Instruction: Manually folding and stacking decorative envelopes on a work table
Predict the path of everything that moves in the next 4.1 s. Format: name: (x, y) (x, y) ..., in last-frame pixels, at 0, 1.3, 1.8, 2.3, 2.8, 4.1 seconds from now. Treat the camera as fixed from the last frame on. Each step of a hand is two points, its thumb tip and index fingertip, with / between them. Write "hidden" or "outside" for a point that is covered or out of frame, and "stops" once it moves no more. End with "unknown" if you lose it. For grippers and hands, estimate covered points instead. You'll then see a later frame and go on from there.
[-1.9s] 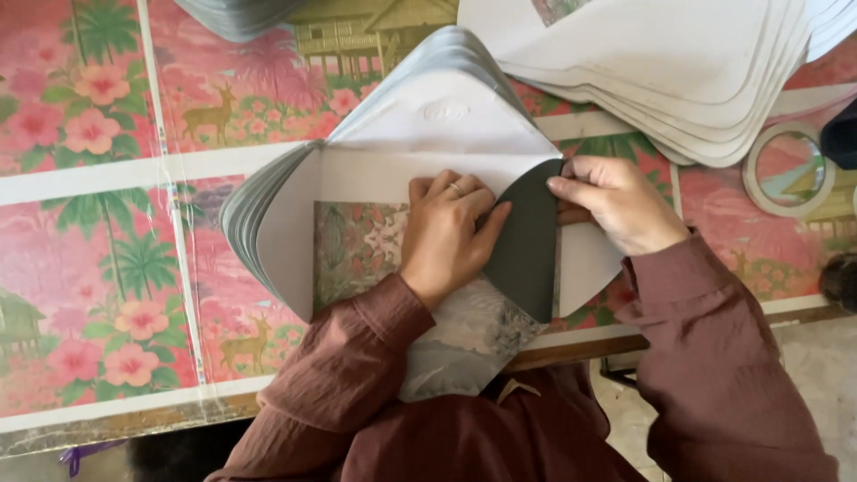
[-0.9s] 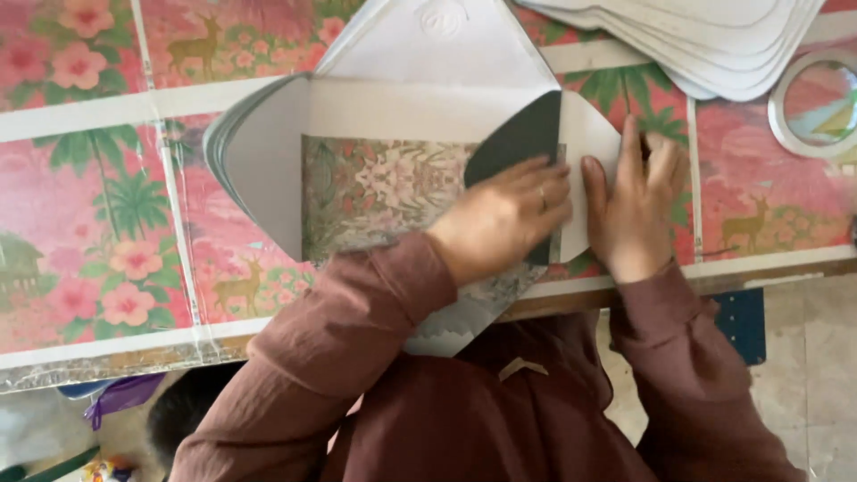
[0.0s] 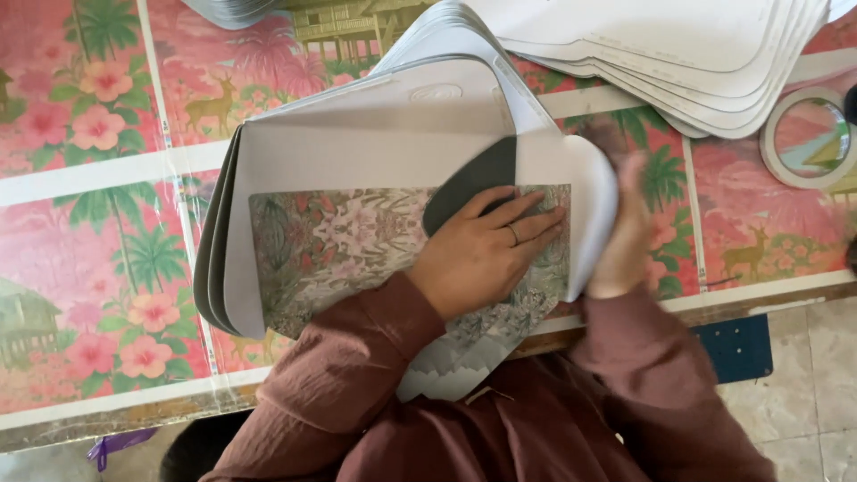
thick bunch of green floral-lined envelope blanks: (382, 214) (352, 227) (339, 236) (330, 236) (356, 227) (334, 236)
left hand: (539, 243)/(553, 230) (523, 254)/(528, 264) (540, 265)/(567, 237) (520, 220)/(503, 214) (518, 210)/(507, 184) (521, 212)/(498, 210)
right hand: (618, 161)/(581, 125) (610, 199)/(629, 169) (664, 164)/(619, 150) (559, 173)/(559, 130) (574, 187)/(583, 146) (555, 179)/(565, 141)

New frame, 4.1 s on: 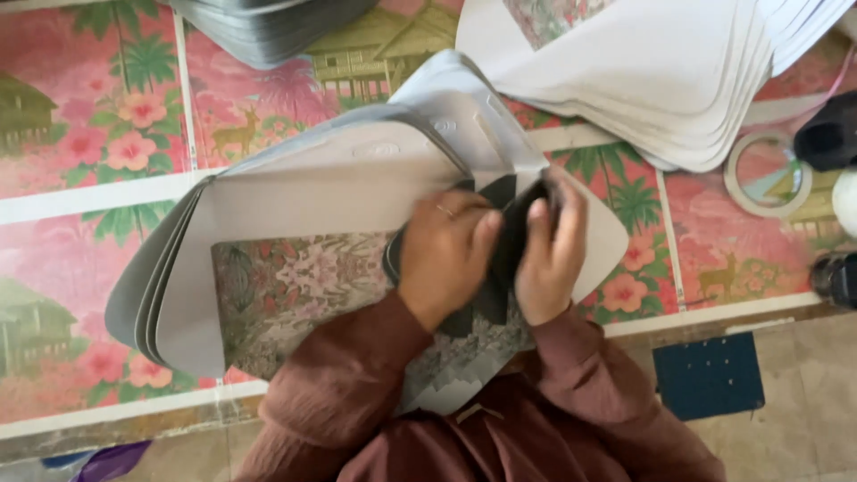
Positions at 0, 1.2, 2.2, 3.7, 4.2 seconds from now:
left hand: (514, 229)/(494, 228) (492, 206)/(479, 219) (487, 206)/(473, 219) (528, 249)/(518, 249) (501, 199)/(474, 217)
right hand: (543, 200)/(551, 169) (533, 251)/(539, 253) (532, 182)/(530, 183) (557, 184)/(560, 152) (565, 163)/(557, 160)

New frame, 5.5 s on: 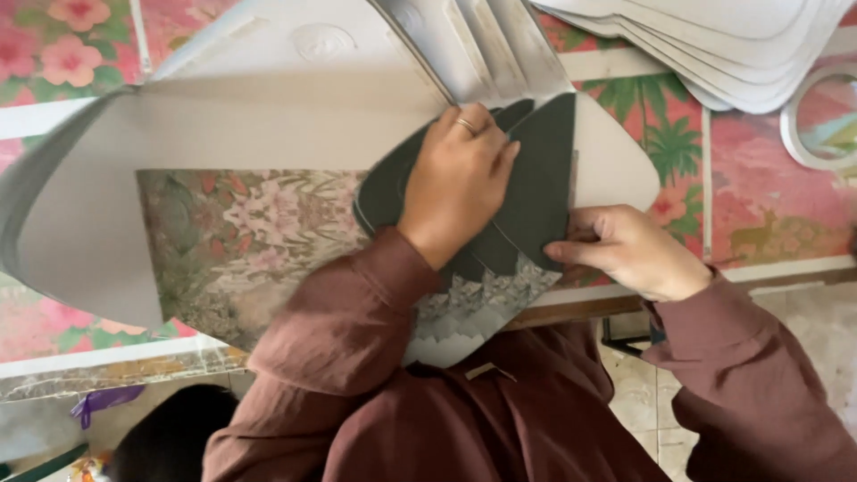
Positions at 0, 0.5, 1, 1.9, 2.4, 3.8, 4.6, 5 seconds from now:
left hand: (516, 144)/(491, 163) (547, 206)/(559, 208) (557, 222)/(574, 197) (535, 184)/(510, 199) (572, 222)/(584, 217) (543, 192)/(512, 197) (581, 231)/(572, 239) (573, 237)/(599, 205)
right hand: (549, 250)/(553, 259) (602, 164)/(635, 128) (703, 118)/(679, 123) (566, 136)/(571, 95) (596, 164)/(644, 130) (590, 137)/(589, 97) (610, 169)/(647, 135) (673, 153)/(666, 139)

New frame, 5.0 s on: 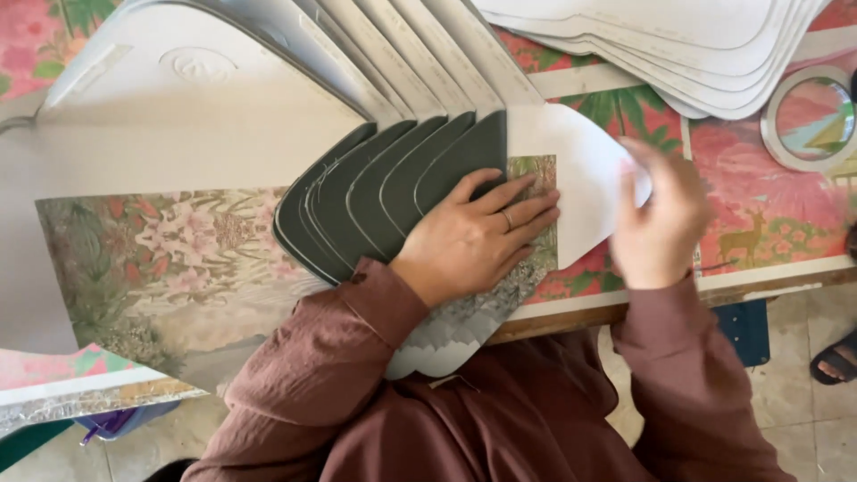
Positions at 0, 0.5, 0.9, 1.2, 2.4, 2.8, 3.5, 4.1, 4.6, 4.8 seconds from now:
thick bunch of green floral-lined envelope blanks: (234, 208) (289, 191) (256, 196) (254, 192) (258, 226) (258, 226) (258, 226) (350, 233) (148, 111) outside
paintbrush with pale yellow, red-tipped handle: hidden (809, 219) (809, 219) (809, 219) (753, 203) outside hidden hidden outside hidden
left hand: (536, 247)/(559, 213) (518, 241)/(509, 233) (493, 195)/(461, 212) (487, 188)/(447, 212) (589, 253)/(581, 203) (171, 281)/(159, 262) outside (487, 304)/(479, 244) outside outside
right hand: (631, 158)/(626, 144) (554, 135)/(557, 93) (521, 149)/(522, 107) (611, 185)/(608, 160) (692, 236)/(708, 206) (669, 163)/(642, 151) (612, 215)/(625, 155) (478, 276)/(500, 203) (387, 84)/(360, 9) outside

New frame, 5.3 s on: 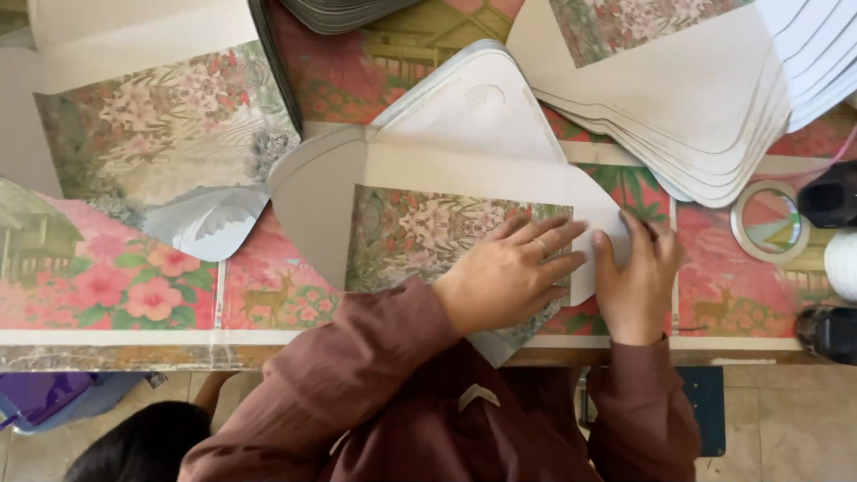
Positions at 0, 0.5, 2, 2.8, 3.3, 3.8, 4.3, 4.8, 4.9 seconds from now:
thin bunch of green floral-lined envelope blanks: (455, 214) (447, 214) (273, 181) (108, 124) (131, 124) stops
small bunch of green floral-lined envelope blanks: hidden hidden (440, 204) (440, 204) (440, 204) (433, 178) (426, 160) (408, 146) (408, 149)
left hand: (568, 289)/(582, 257) (546, 282)/(566, 251) (385, 267)/(368, 227) (280, 28)/outside (542, 274)/(559, 246) (531, 259)/(538, 255) (514, 206)/(490, 216) (507, 194)/(480, 220) (504, 194)/(474, 221)
right hand: (597, 235)/(624, 213) (601, 220)/(621, 205) (658, 227)/(648, 213) (592, 228)/(637, 192) (592, 218)/(615, 198) (592, 176)/(582, 148) (603, 153)/(588, 151) (562, 179)/(564, 183) (566, 194)/(554, 189)

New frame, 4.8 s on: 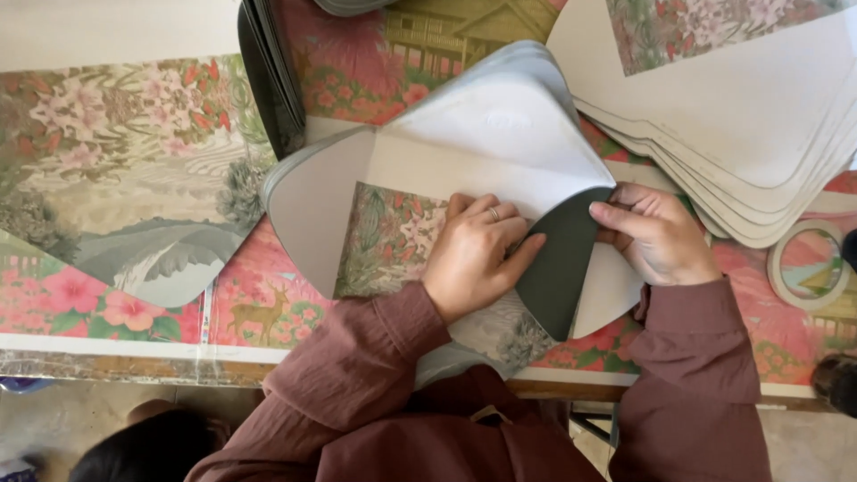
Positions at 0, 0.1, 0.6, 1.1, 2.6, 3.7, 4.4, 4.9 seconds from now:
small bunch of green floral-lined envelope blanks: (449, 214) (447, 215) (444, 239) (479, 268) (482, 233) (468, 207) (463, 251) (450, 263)
left hand: (541, 236)/(507, 259) (538, 235)/(500, 261) (536, 238)/(502, 263) (551, 246)/(506, 254) (555, 231)/(518, 246) (535, 211)/(516, 226) (536, 219)/(514, 220) (530, 271)/(537, 287)
right hand: (597, 209)/(599, 214) (599, 226)/(586, 217) (568, 291)/(556, 279) (555, 340)/(569, 357) (663, 194)/(644, 181) (565, 277)/(562, 269) (545, 331)/(554, 336) (622, 258)/(647, 235)

